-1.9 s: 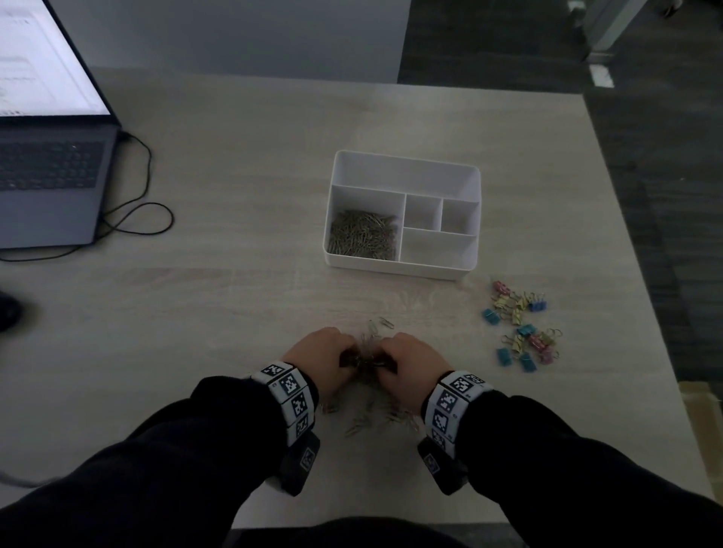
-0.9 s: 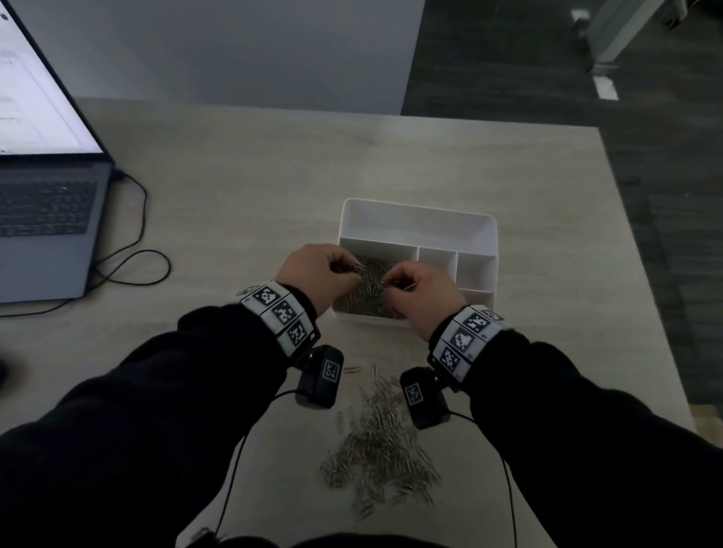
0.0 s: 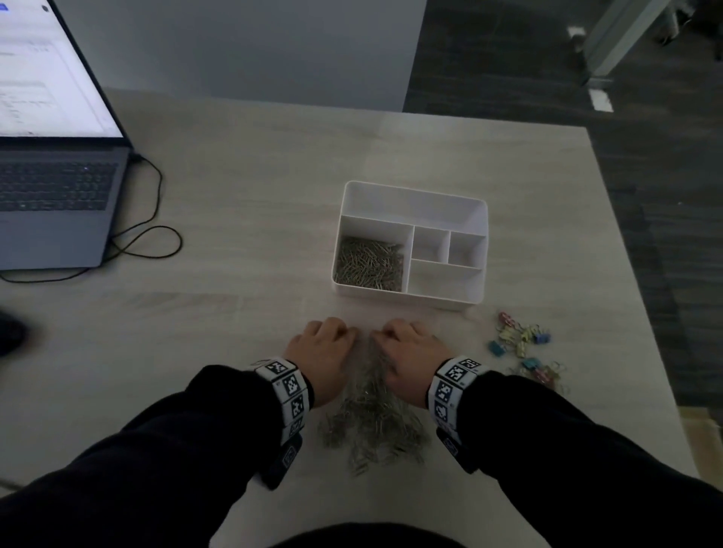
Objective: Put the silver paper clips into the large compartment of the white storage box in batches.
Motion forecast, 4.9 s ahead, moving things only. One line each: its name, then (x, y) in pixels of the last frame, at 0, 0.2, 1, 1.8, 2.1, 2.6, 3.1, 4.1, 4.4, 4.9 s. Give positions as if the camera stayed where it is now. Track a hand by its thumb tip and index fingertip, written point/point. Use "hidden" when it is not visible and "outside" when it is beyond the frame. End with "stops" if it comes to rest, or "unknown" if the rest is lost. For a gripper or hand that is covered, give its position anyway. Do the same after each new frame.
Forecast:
silver paper clips: (368, 412) (370, 407) (378, 412) (378, 402) (375, 398) (374, 381) (369, 288) (367, 424) (367, 424) (380, 413)
left hand: (344, 370)/(353, 332) (350, 390)/(360, 353) (372, 452)/(356, 381) (374, 428)/(374, 376) (365, 410)/(369, 386) (361, 390)/(365, 381) (361, 293)/(362, 284) (349, 311)/(357, 309) (355, 346)/(359, 307) (356, 412)/(369, 376)
right hand: (384, 372)/(373, 336) (391, 395)/(373, 362) (394, 436)/(394, 376) (382, 421)/(383, 385) (385, 406)/(381, 392) (389, 392)/(386, 387) (386, 296)/(388, 294) (382, 344)/(373, 324) (393, 377)/(377, 360) (418, 392)/(403, 368)

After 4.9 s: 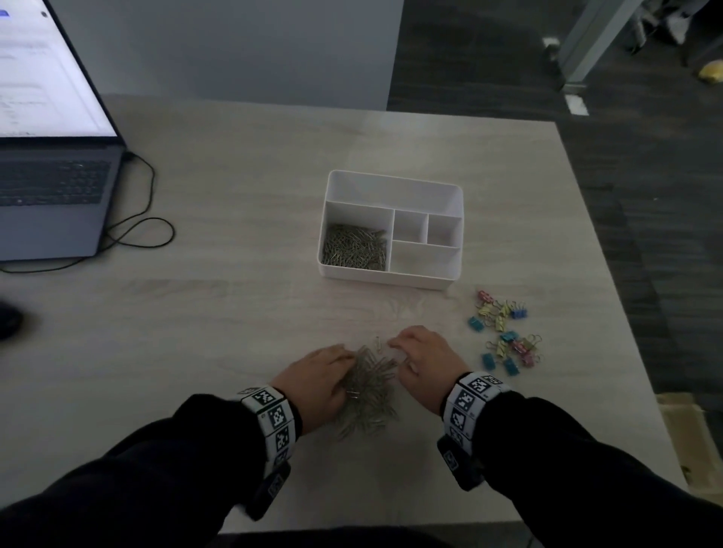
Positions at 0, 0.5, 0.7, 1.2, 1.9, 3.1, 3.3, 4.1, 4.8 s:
silver paper clips: (367, 388) (360, 397) (358, 394) (361, 395) (358, 374) (364, 244) (360, 233) (361, 388) (354, 393)
left hand: (343, 384)/(356, 353) (349, 419)/(347, 362) (342, 440)/(324, 368) (365, 442)/(340, 349) (356, 379)/(355, 366) (353, 244)/(351, 240) (353, 225)/(353, 221) (343, 334)/(354, 300) (335, 423)/(311, 368)
right hand: (401, 363)/(388, 344) (383, 405)/(360, 367) (387, 410)/(394, 353) (370, 432)/(373, 363) (361, 383)/(364, 372) (372, 258)/(373, 258) (369, 243)/(369, 241) (390, 341)/(378, 319) (378, 414)/(383, 354)

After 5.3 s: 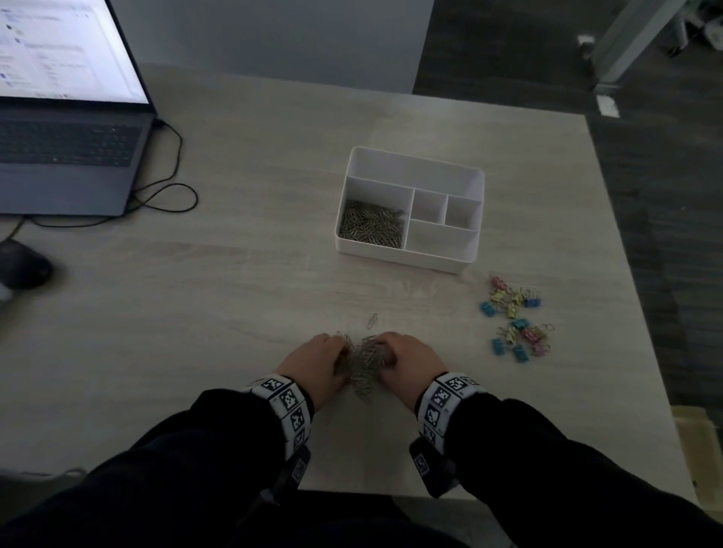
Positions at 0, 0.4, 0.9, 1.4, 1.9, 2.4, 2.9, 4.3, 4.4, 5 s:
silver paper clips: (365, 363) (362, 360) (362, 361) (367, 340) (369, 311) (373, 208) (372, 211) (372, 361) (370, 362) (367, 365)
left hand: (349, 371)/(347, 352) (358, 390)/(333, 326) (362, 373)/(364, 342) (361, 342)/(360, 336) (356, 312)/(362, 311) (366, 204)/(369, 201) (358, 219)/(364, 218) (328, 375)/(320, 369) (335, 370)/(329, 368) (357, 387)/(360, 350)
right hand: (377, 371)/(371, 340) (363, 391)/(386, 328) (361, 372)/(363, 344) (372, 345)/(367, 334) (382, 319)/(379, 317) (382, 222)/(381, 217) (393, 231)/(385, 217) (412, 369)/(406, 351) (401, 370)/(394, 352) (376, 388)/(377, 349)

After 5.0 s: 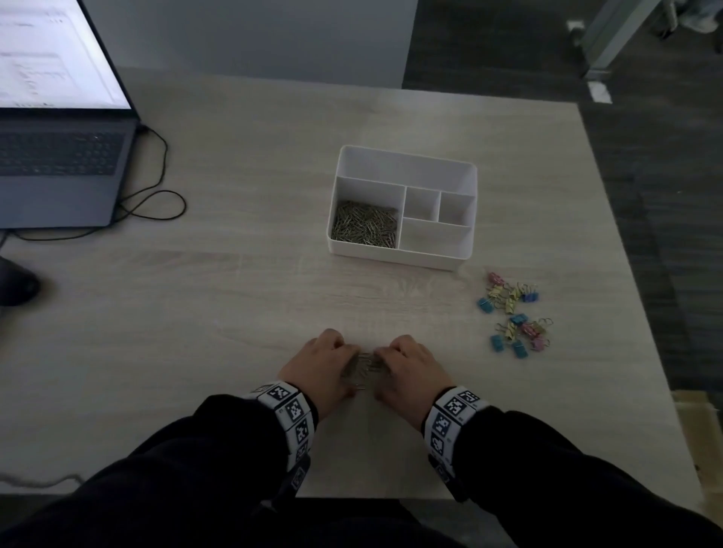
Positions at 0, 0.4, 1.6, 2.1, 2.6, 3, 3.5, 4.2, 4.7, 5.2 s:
silver paper clips: (366, 368) (363, 361) (366, 219) (369, 220) (359, 356) (363, 356) (355, 353) (356, 341) (363, 255) (365, 224)
left hand: (356, 390)/(358, 353) (365, 361)/(361, 357) (354, 222)/(357, 219) (352, 226)/(357, 224) (346, 345)/(337, 333) (352, 358)/(345, 354) (340, 352)/(334, 346) (336, 343)/(327, 338) (342, 255)/(338, 252) (345, 275)/(354, 272)
right hand: (376, 391)/(375, 351) (367, 364)/(367, 358) (378, 233)/(378, 230) (388, 219)/(382, 218) (379, 357)/(390, 356) (382, 366)/(384, 367) (375, 353)/(369, 347) (377, 350)/(385, 347) (380, 262)/(381, 259) (400, 270)/(400, 272)

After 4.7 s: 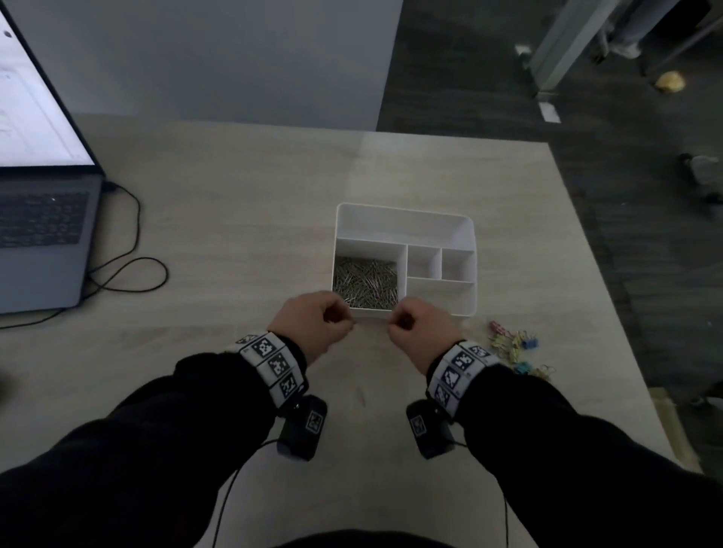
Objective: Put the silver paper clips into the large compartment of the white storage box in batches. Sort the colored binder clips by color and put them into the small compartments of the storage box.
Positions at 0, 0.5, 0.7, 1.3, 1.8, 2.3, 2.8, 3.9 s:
silver paper clips: (367, 318) (367, 284) stops
colored binder clips: (515, 348) (515, 348) (515, 348) (515, 348) (515, 348) (514, 365) (496, 376) (442, 301)
left hand: (350, 328)/(347, 326) (356, 349)/(364, 343) (356, 402)/(363, 394) (378, 347)/(374, 342) (460, 338)/(459, 330) (539, 410)/(518, 337) (499, 386)/(497, 366) (446, 301)/(439, 294)
right hand: (389, 331)/(392, 329) (411, 338)/(412, 341) (419, 362)/(420, 366) (462, 363)/(461, 361) (542, 350)/(542, 347) (530, 407)/(527, 357) (529, 392)/(521, 381) (464, 299)/(458, 289)

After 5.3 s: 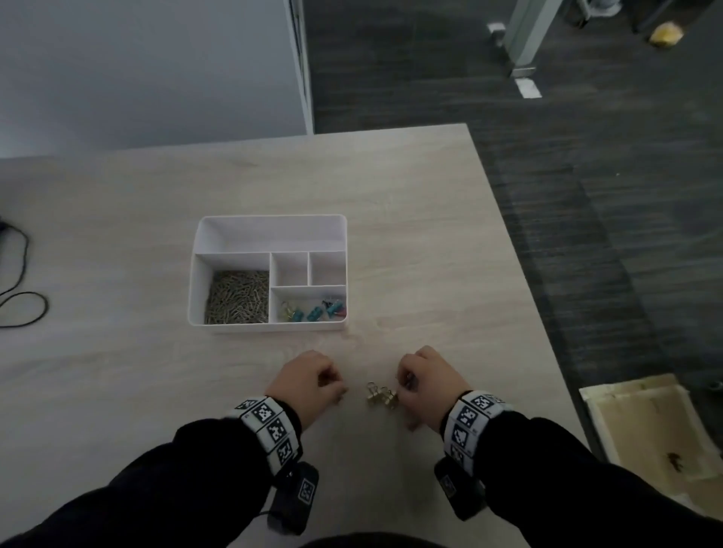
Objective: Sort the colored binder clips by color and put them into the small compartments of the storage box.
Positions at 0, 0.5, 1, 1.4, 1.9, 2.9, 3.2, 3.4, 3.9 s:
pink binder clip: hidden hidden (331, 428) (331, 428) (331, 428) (331, 428) (303, 403) (285, 387) (241, 348)
left hand: (347, 388)/(338, 388) (291, 309)/(291, 305) (322, 374)/(317, 351) (332, 412)/(338, 376) (384, 401)/(383, 384) (292, 305)/(293, 301) (296, 342)/(298, 340) (289, 350)/(290, 349) (238, 356)/(240, 360)
right hand: (400, 392)/(401, 386) (331, 316)/(332, 312) (359, 373)/(361, 343) (398, 440)/(367, 392) (392, 422)/(390, 387) (331, 315)/(330, 306) (376, 473)/(357, 438) (362, 417)/(360, 412) (309, 301)/(311, 304)

